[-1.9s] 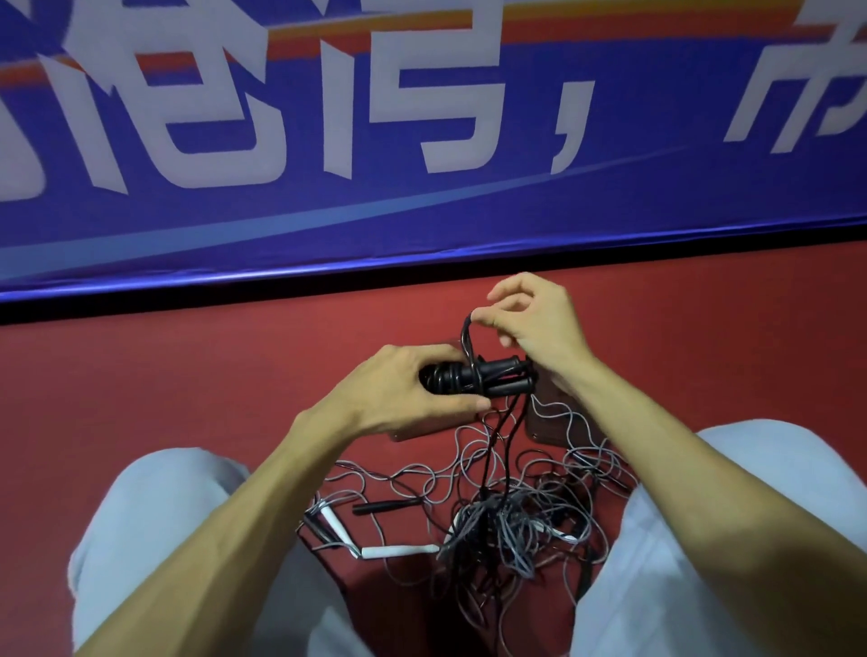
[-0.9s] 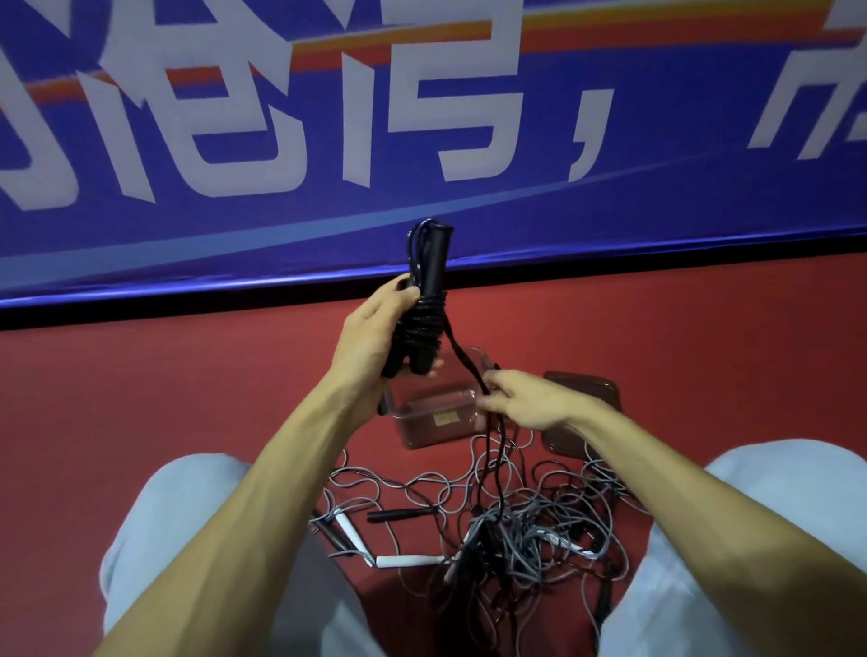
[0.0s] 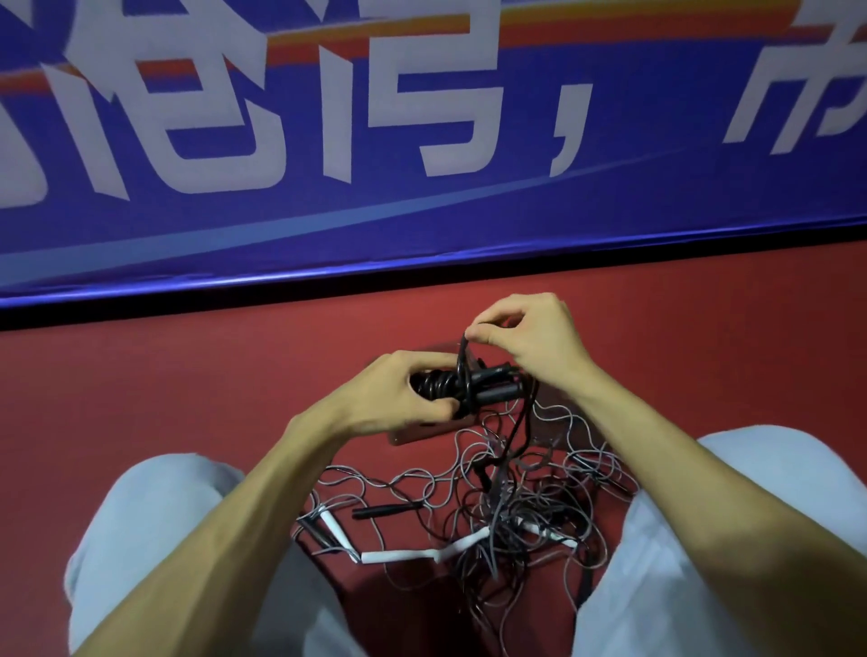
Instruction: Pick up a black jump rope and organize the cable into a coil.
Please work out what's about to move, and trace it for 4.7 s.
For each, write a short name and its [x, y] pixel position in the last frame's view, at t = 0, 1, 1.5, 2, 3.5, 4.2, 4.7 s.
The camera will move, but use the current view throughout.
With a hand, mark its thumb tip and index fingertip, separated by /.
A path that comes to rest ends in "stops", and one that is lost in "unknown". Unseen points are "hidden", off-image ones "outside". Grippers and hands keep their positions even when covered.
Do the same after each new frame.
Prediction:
black jump rope: [461, 386] [389, 315] [404, 339] [442, 362] [399, 331] [376, 303] [379, 308]
black jump rope: hidden hidden hidden hidden [493, 385] [443, 425] [440, 437]
left hand: [460, 408]/[489, 382] [370, 284]/[398, 294] [397, 315]/[417, 314] [448, 332]/[467, 362] [392, 303]/[409, 329] [365, 275]/[392, 291] [367, 276]/[392, 294]
right hand: [462, 330]/[468, 327] [450, 413]/[447, 408] [474, 354]/[465, 361] [480, 318]/[466, 321] [519, 322]/[532, 333] [477, 356]/[484, 354] [459, 394]/[452, 341]

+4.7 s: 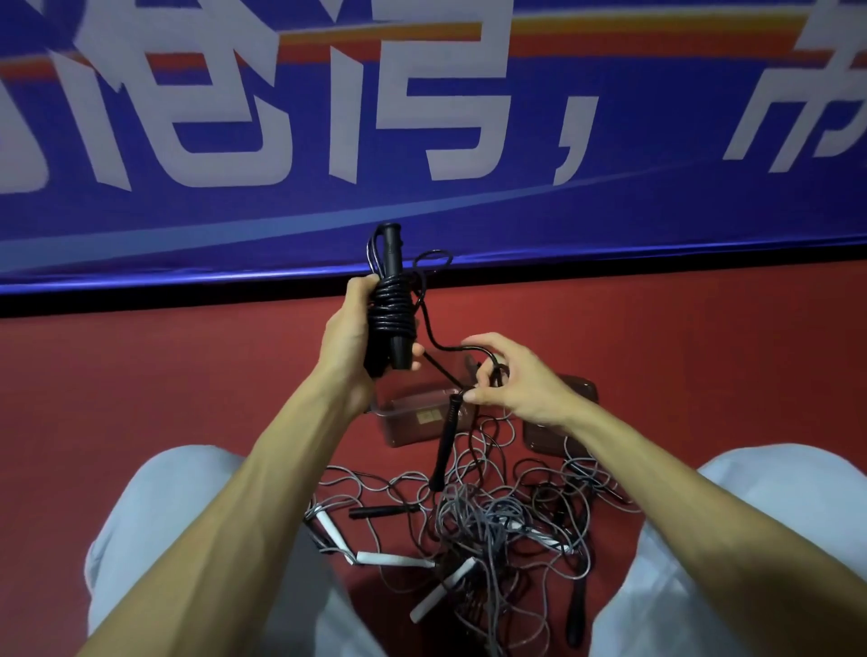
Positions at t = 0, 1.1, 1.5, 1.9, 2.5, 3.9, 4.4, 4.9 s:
black jump rope: [392, 309] [409, 342] [402, 347] [391, 334] [381, 327] [424, 352] [430, 360] [432, 341]
black jump rope: [447, 440] [434, 394] [473, 347] [473, 330] [468, 355] hidden hidden hidden
left hand: [382, 277]/[406, 296] [405, 318]/[421, 338] [400, 320]/[411, 347] [388, 311]/[410, 335] [378, 306]/[401, 331] [425, 326]/[440, 347] [435, 329]/[447, 350] [436, 318]/[436, 299]
right hand: [467, 397]/[461, 345] [479, 361]/[482, 362] [527, 333]/[521, 332] [532, 332]/[530, 333] [520, 337]/[522, 336] [476, 379]/[480, 333] [466, 376]/[463, 370] [484, 366]/[491, 374]

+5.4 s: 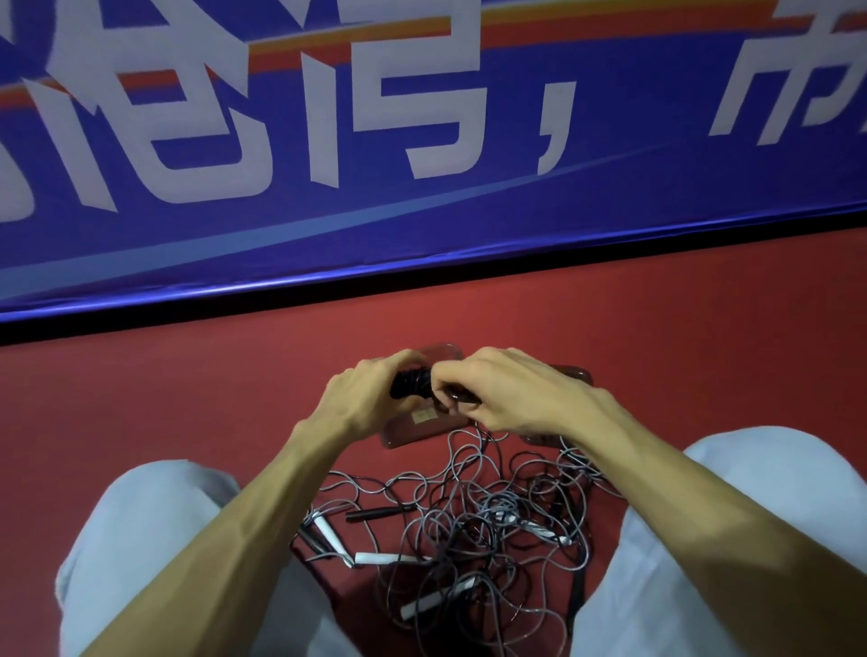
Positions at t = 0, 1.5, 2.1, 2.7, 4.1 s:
black jump rope: [421, 383] [405, 355] [429, 400] [439, 405] [403, 370]
left hand: [424, 396]/[427, 358] [406, 322]/[418, 317] [431, 362]/[440, 402] [479, 423]/[459, 407] [418, 333]/[427, 315]
right hand: [456, 401]/[445, 399] [488, 348]/[466, 363] [445, 370]/[440, 365] [445, 385]/[441, 372] [480, 341]/[465, 325]

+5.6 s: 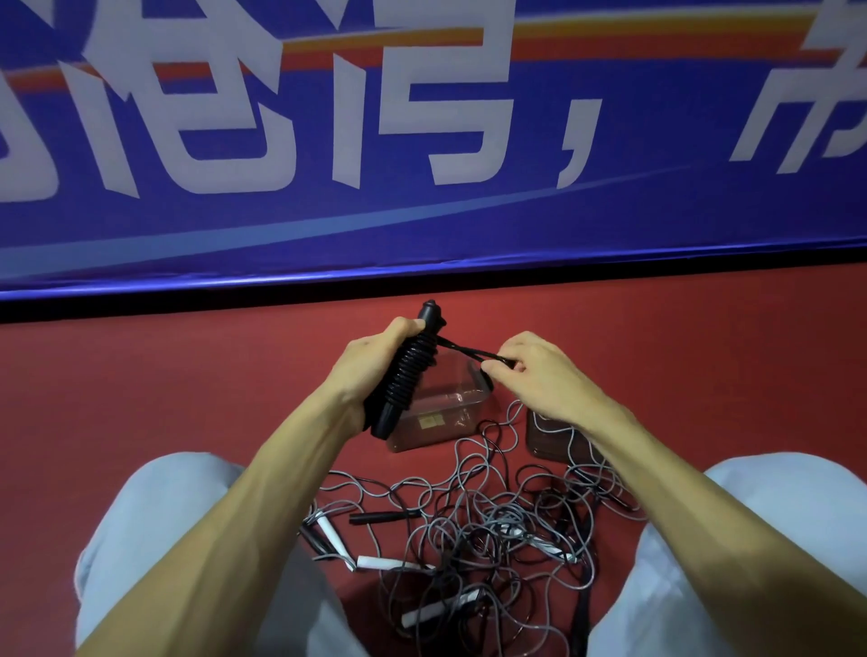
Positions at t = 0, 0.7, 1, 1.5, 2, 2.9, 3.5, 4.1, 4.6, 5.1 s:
black jump rope: [409, 366] [403, 356] [418, 346] [433, 359] [443, 371] [446, 353] [457, 361] [455, 359] [442, 359] [450, 382]
left hand: [424, 324]/[432, 355] [417, 316]/[422, 343] [440, 346]/[423, 322] [453, 373]/[438, 340] [474, 372]/[467, 343] [476, 356]/[464, 311] [476, 364]/[476, 315] [474, 364]/[473, 316] [463, 363]/[461, 316] [468, 395]/[462, 314]
right hand: [485, 361]/[490, 380] [495, 355]/[492, 378] [493, 365]/[480, 373] [473, 368]/[450, 369] [479, 334]/[472, 324] [472, 336]/[481, 320] [476, 339]/[505, 344] [485, 341]/[479, 332] [469, 351]/[470, 337] [465, 384]/[468, 357]

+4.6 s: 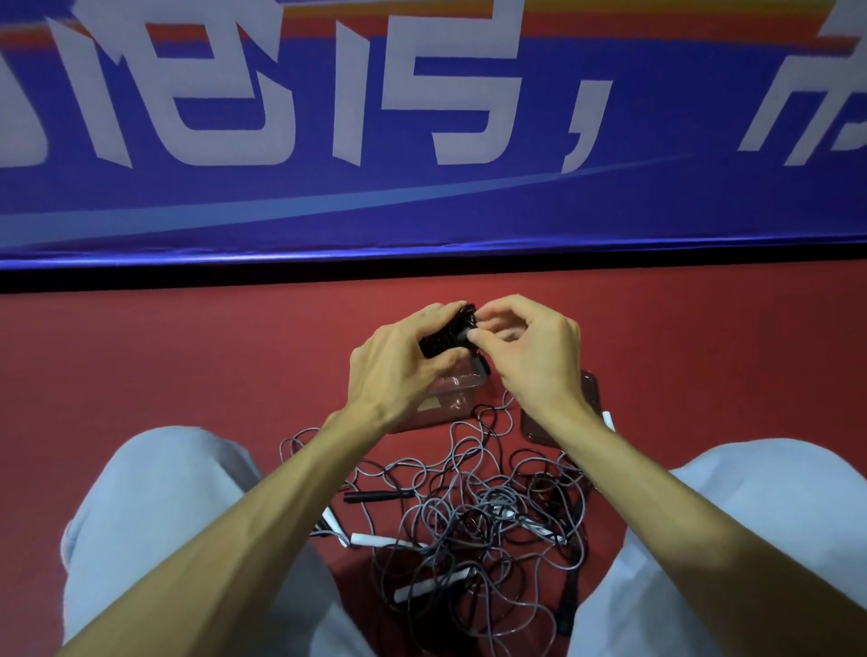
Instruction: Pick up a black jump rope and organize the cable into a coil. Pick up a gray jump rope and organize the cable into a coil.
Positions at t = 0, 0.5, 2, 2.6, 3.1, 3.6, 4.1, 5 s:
black jump rope: [446, 336] [454, 360] [264, 516] [258, 567] [264, 568] hidden hidden hidden
gray jump rope with black handles: [310, 518] [310, 518] [310, 518] [297, 510] [347, 452] [436, 305] [480, 240] [457, 366]
left hand: [464, 344]/[464, 295] [468, 376]/[465, 294] [282, 503]/[275, 518] [252, 545]/[226, 568] [333, 426]/[329, 449] [467, 277]/[467, 284] [499, 208]/[515, 201] [483, 347]/[476, 359]
right hand: [471, 332]/[473, 317] [465, 365]/[469, 338] [324, 468]/[317, 473] [312, 549]/[316, 541] [351, 457]/[356, 459] [475, 336]/[494, 341] [468, 331]/[461, 335] [569, 226]/[549, 225]

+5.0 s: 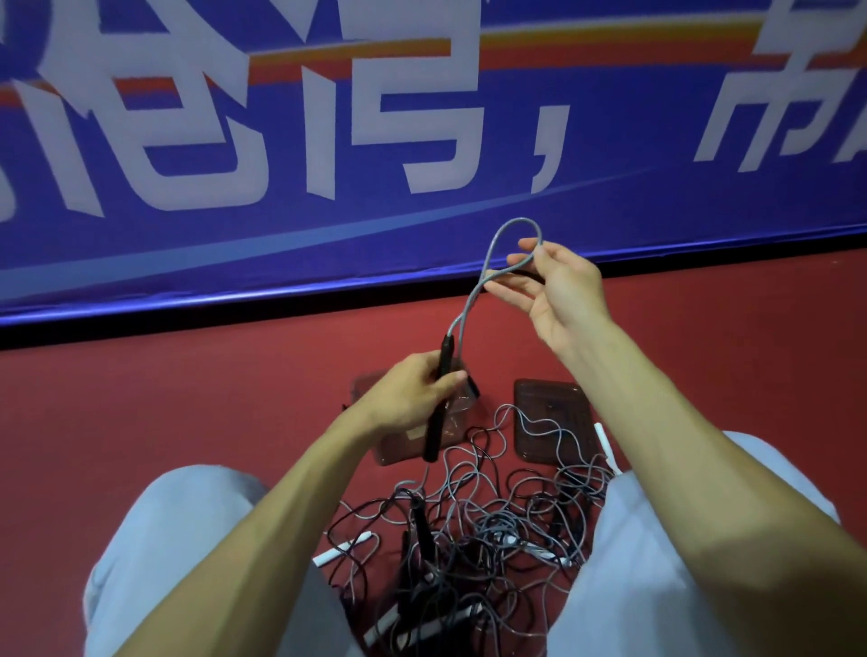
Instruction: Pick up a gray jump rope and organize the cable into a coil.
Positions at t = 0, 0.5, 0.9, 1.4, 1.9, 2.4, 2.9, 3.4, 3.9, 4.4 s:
gray jump rope with black handles: [440, 393] [425, 352] [386, 325] [429, 386] [436, 374] [375, 313] [433, 383] [451, 377] [379, 305] [402, 366]
left hand: [464, 372]/[458, 385] [424, 309]/[433, 319] [373, 286]/[390, 293] [457, 368]/[462, 372] [452, 346]/[453, 352] [359, 276]/[364, 280] [454, 373]/[463, 375] [461, 347]/[465, 351] [355, 270]/[370, 267] [413, 331]/[421, 327]
right hand: [536, 248]/[516, 248] [470, 345]/[453, 335] [435, 391]/[428, 391] [492, 303]/[485, 299] [500, 305]/[486, 311] [439, 367]/[441, 355] [510, 266]/[519, 257] [513, 277]/[506, 281] [423, 383]/[405, 373] [458, 327]/[450, 315]

